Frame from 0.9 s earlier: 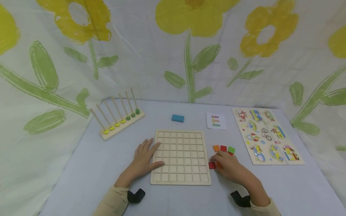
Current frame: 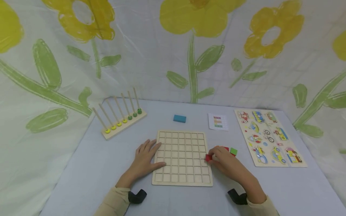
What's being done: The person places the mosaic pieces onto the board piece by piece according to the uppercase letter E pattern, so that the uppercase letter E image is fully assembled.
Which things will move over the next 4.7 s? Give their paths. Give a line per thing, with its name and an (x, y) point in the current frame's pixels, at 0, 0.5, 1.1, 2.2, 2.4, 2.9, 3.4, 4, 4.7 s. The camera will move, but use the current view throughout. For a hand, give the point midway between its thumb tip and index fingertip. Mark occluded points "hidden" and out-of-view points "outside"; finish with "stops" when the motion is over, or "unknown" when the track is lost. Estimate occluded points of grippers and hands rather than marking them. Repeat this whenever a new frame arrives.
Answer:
red square tile: (209, 158) (189, 143) (177, 140) stops
right hand: (206, 160) (188, 147) (176, 143) (173, 143) (173, 143) (173, 143) (182, 141) (216, 145) (215, 150)

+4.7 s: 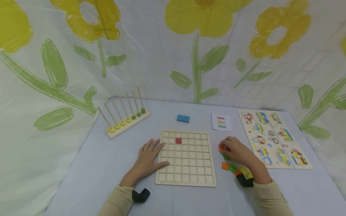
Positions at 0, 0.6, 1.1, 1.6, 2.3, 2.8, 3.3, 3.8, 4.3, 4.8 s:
orange square tile: (222, 148) (220, 148) (213, 144) (201, 141) (188, 140) (185, 140) stops
right hand: (218, 150) (217, 149) (210, 145) (197, 142) (184, 142) (182, 142) unknown

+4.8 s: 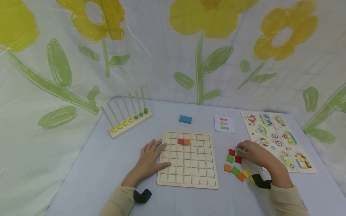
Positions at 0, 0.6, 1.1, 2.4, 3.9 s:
green square tile: (240, 154) (239, 151) (236, 148) (196, 143) (194, 143)
right hand: (235, 153) (237, 154) (233, 149) (195, 143) (233, 158)

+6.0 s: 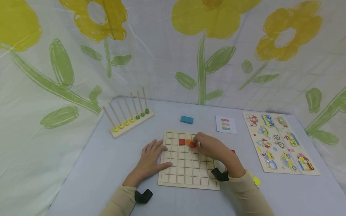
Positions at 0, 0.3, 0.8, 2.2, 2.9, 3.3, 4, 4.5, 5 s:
red square tile: (193, 145) (185, 147) (182, 148) stops
red square tile: (234, 152) (234, 152) (234, 152) hidden (232, 153) (231, 152) (218, 147) (195, 150) (184, 154)
right hand: (192, 148) (185, 150) (180, 151) (206, 146) (231, 152) (230, 153) (216, 150) (193, 154) (184, 157)

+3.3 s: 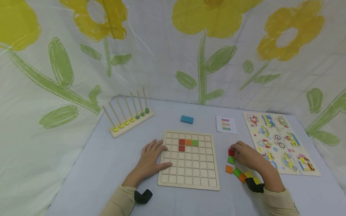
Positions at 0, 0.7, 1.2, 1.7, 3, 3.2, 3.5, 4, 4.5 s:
red square tile: (231, 152) (219, 147) (195, 150) (184, 155) (181, 155) stops
right hand: (230, 154) (216, 150) (193, 154) (184, 158) (181, 157) (187, 153) (207, 152) (224, 158) (226, 159)

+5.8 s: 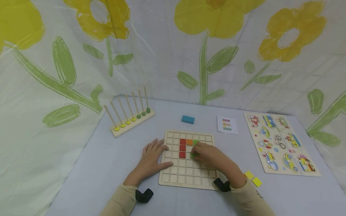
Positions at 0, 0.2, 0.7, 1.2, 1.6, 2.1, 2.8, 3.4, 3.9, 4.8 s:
orange square tile: (230, 170) (230, 170) (230, 170) (230, 170) (230, 170) (230, 170) (229, 166) (219, 159) (202, 157) (196, 156)
right hand: (191, 158) (188, 158) (186, 158) (186, 159) (196, 156) (225, 163) (226, 168) (216, 162) (200, 160) (194, 158)

